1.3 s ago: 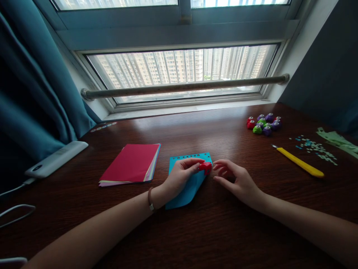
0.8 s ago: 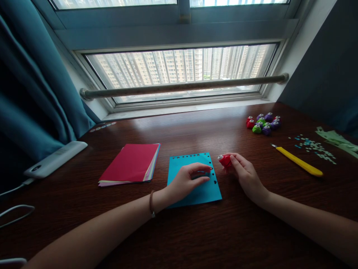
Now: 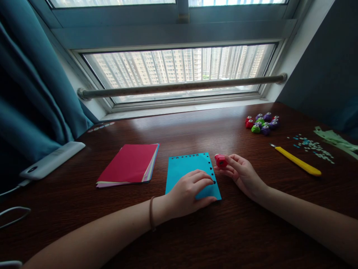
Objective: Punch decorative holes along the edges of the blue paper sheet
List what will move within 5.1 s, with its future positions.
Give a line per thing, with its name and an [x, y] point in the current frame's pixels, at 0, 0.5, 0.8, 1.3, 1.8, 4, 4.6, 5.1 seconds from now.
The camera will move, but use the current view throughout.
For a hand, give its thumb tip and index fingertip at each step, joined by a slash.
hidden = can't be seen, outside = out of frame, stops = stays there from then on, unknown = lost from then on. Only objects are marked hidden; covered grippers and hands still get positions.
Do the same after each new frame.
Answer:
blue paper sheet with punched edges: [192, 178] [192, 178] [189, 177] [187, 178] [188, 177] [191, 177] [196, 176] [209, 178]
small red craft punch: [221, 161] [238, 135] [264, 132] stops
left hand: [216, 200]/[216, 187] [216, 205]/[215, 184] [210, 191]/[212, 186] [202, 175]/[207, 171] [207, 178]/[211, 175] [213, 200]/[217, 186] [214, 203]/[210, 183] [217, 208]/[222, 185]
right hand: [227, 156]/[227, 160] [237, 139]/[239, 133] [257, 136]/[260, 133] [242, 140]/[243, 138] [215, 178]/[216, 178] unknown

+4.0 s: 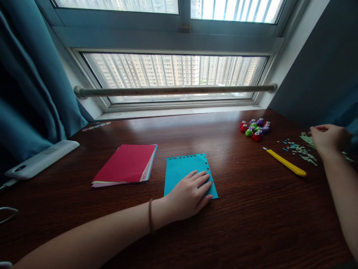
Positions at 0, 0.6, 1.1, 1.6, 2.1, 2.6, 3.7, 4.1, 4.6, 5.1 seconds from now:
blue paper sheet with punched edges: [190, 177] [194, 176] [207, 177] [209, 177] [211, 177] [211, 177] [211, 177] [214, 175] [248, 171] [218, 178]
left hand: [210, 198]/[214, 186] [211, 201]/[208, 182] [214, 205]/[219, 184] [213, 206]/[219, 186] [213, 208]/[219, 188] [213, 207]/[219, 188] [213, 214]/[225, 193] [212, 209]/[219, 182] [214, 208]/[217, 182] [150, 147]/[146, 138]

